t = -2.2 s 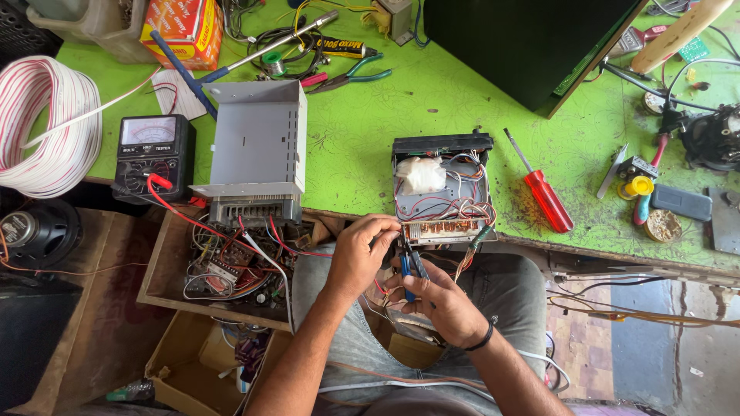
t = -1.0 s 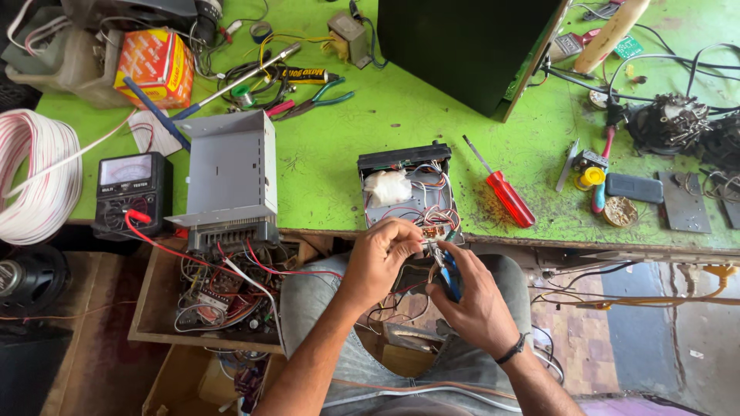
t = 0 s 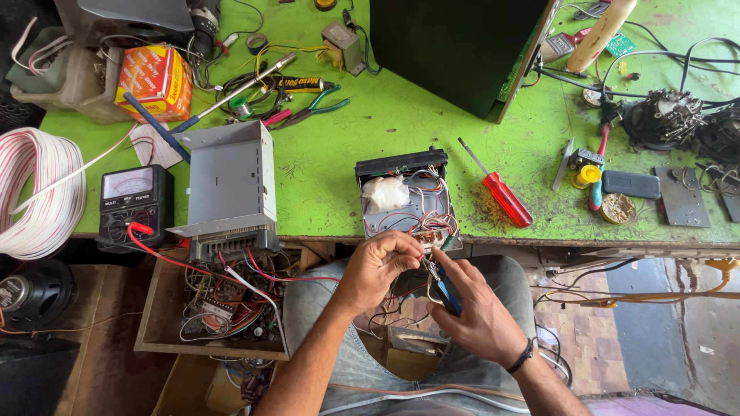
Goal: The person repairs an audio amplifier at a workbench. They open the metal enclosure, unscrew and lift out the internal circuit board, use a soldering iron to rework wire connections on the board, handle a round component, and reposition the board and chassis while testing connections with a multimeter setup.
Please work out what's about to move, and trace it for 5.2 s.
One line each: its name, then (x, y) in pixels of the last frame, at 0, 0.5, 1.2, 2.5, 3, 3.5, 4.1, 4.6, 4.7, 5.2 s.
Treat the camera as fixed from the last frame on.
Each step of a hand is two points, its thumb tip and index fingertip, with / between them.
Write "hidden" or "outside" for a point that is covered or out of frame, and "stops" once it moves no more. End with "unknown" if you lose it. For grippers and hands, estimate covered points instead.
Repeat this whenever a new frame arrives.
blue-handled wire cutters: (443, 285) (443, 284) (443, 274) (455, 272) (450, 273) (423, 283) (420, 282) (420, 283) (423, 281) (445, 275)
left hand: (420, 264)/(418, 259) (423, 264)/(418, 257) (433, 261)/(417, 252) (431, 241)/(432, 237) (429, 242)/(430, 240) (393, 254)/(398, 241) (402, 272)/(385, 252) (406, 266)/(389, 255) (403, 265)/(392, 254) (419, 252)/(419, 242)
right hand: (430, 308)/(437, 247) (430, 307)/(435, 266) (430, 300)/(430, 273) (441, 286)/(447, 239) (432, 286)/(444, 243) (419, 294)/(429, 266) (414, 308)/(409, 279) (411, 304)/(415, 269) (410, 303)/(418, 267) (435, 293)/(447, 253)

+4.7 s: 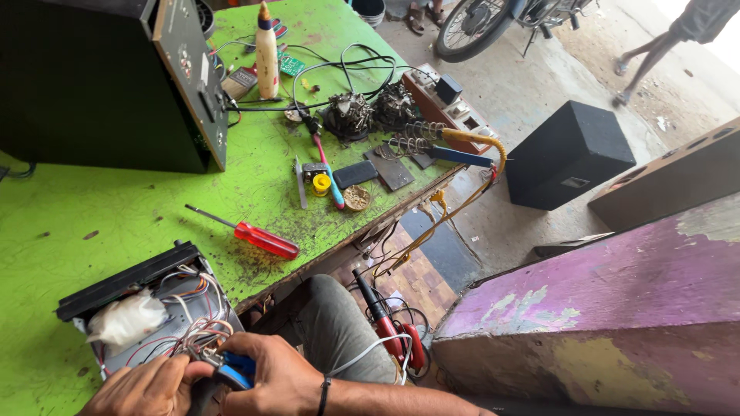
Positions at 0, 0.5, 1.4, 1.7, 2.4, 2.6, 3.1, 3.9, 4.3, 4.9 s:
blue-handled wire cutters: (231, 369) (233, 356) (223, 381) (227, 380) (225, 372) (216, 378) (222, 362) (247, 347) (251, 320) (203, 206)
left hand: (204, 365)/(182, 364) (201, 347)/(198, 335) (219, 358)/(215, 342) (218, 359)/(213, 340) (234, 371)/(204, 341) (237, 360)/(205, 359) (221, 350)/(212, 356) (210, 342)/(196, 335) (198, 351)/(193, 341) (171, 366)/(168, 362)
right hand: (227, 405)/(219, 357) (241, 377)/(232, 327) (252, 373)/(225, 327) (258, 373)/(231, 333) (256, 380)/(235, 357) (258, 384)/(227, 367) (255, 372)/(230, 353) (271, 343)/(247, 307) (262, 314)/(248, 276) (270, 215)/(272, 189)

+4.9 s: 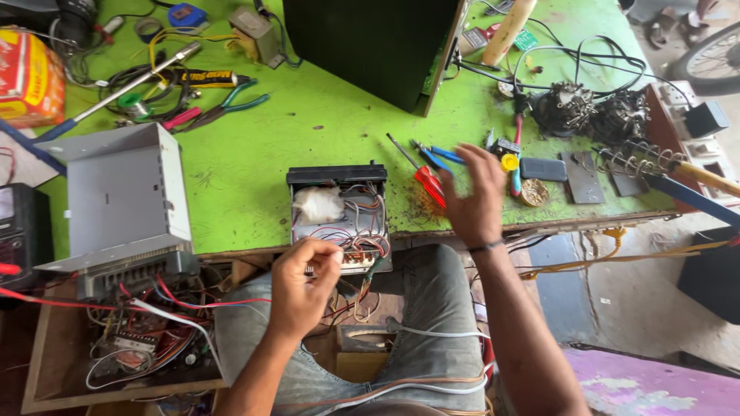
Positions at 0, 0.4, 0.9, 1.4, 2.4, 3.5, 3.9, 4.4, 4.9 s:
amplifier chassis with black faceplate: (339, 215) (339, 215) (339, 215) (339, 215) (339, 215) (324, 182) (334, 191) (329, 197) (331, 198)
round flux tin: (533, 192) (536, 193) (423, 245) (385, 252) (488, 189) stops
red power wire: (249, 302) (246, 300) (252, 299) (251, 300) (236, 301) (231, 289) (223, 298) (203, 300) (207, 300)
left hand: (341, 254)/(340, 250) (351, 251)/(350, 240) (363, 250)/(360, 243) (366, 256)/(361, 247) (314, 226)/(310, 226) (305, 233)/(307, 230) (307, 228)/(304, 218) (292, 241)/(293, 227) (288, 230)/(282, 227)
right hand: (449, 176)/(463, 154) (528, 206)/(561, 183) (426, 262)/(446, 236) (384, 275)/(394, 239) (469, 201)/(486, 178) (372, 162)/(379, 127) (382, 186)/(398, 161) (380, 196)/(394, 170) (377, 212)/(391, 172)

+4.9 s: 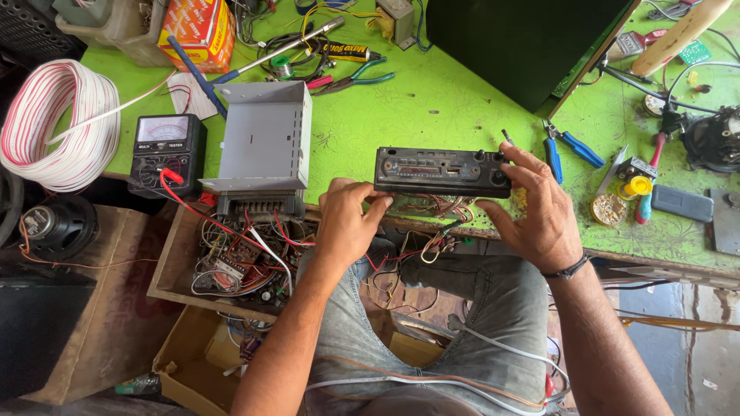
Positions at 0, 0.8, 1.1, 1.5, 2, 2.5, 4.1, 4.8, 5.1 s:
amplifier chassis with black faceplate: (441, 179) (438, 181) (438, 183) (439, 181) (440, 180) (438, 175) (437, 160) stops
red power wire: (308, 244) (311, 244) (312, 244) (315, 242) (316, 241) (305, 242) (364, 251) stops
left hand: (388, 202)/(382, 198) (386, 197)/(391, 189) (391, 191)/(394, 183) (392, 186)/(392, 181) (389, 189)/(392, 184) (388, 200)/(387, 189) (389, 195)/(385, 187) (393, 195)/(389, 186) (395, 198)/(390, 186)
right hand: (481, 203)/(509, 166) (475, 210)/(497, 162) (480, 237)/(513, 189) (446, 405)/(467, 355) (494, 346)/(521, 299) (481, 191)/(497, 151) unknown

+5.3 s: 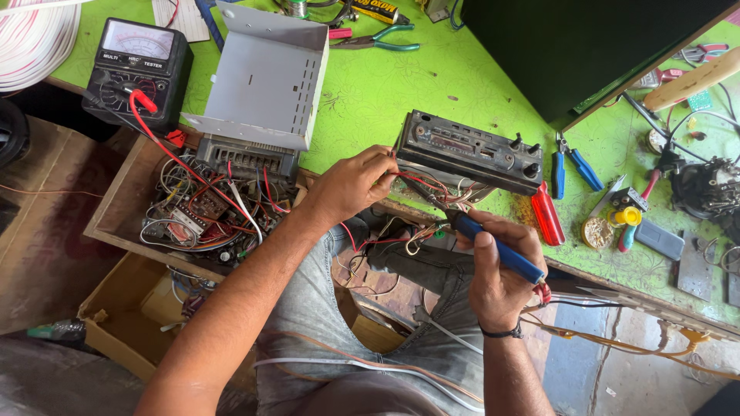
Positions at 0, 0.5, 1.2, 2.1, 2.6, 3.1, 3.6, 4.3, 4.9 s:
blue-handled soldering iron: (483, 237) (485, 232) (473, 225) (475, 224) (474, 223) (495, 240) (497, 257) (718, 328) (655, 228)
right hand: (485, 235)/(490, 227) (483, 229)/(487, 224) (458, 220)/(462, 209) (457, 219)/(460, 208) (456, 217)/(458, 206) (493, 238)/(501, 227) (493, 256)/(502, 245) (722, 330)/(737, 326) (628, 223)/(637, 213)

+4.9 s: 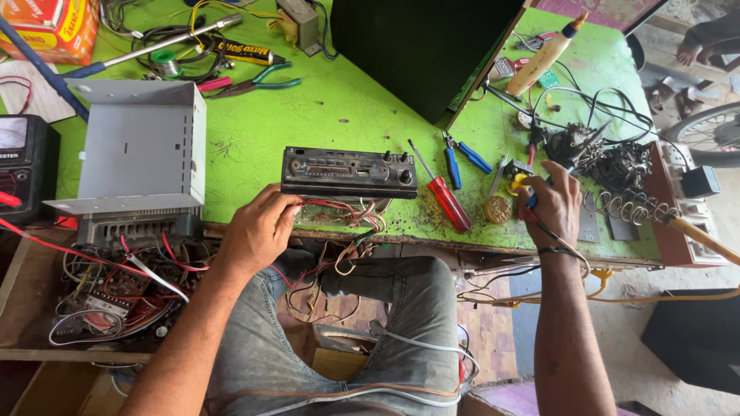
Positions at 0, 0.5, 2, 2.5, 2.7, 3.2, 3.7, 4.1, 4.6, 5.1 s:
blue-handled soldering iron: (541, 192) (528, 219) (518, 237) (542, 238) (549, 245) (512, 220) (514, 221) (516, 217) (514, 220) (509, 213)
yellow solder spool: (520, 183) (482, 230) (476, 230) (476, 222) (476, 222) (476, 224) (478, 223) (481, 220) (477, 223) (474, 223)
right hand: (521, 193)/(524, 183) (477, 240)/(492, 230) (474, 246)/(488, 227) (499, 239)/(506, 227) (507, 242)/(513, 231) (470, 228)/(479, 209) (468, 234)/(487, 211) (487, 235)/(490, 209) (476, 228)/(479, 211) (468, 226)/(473, 212)

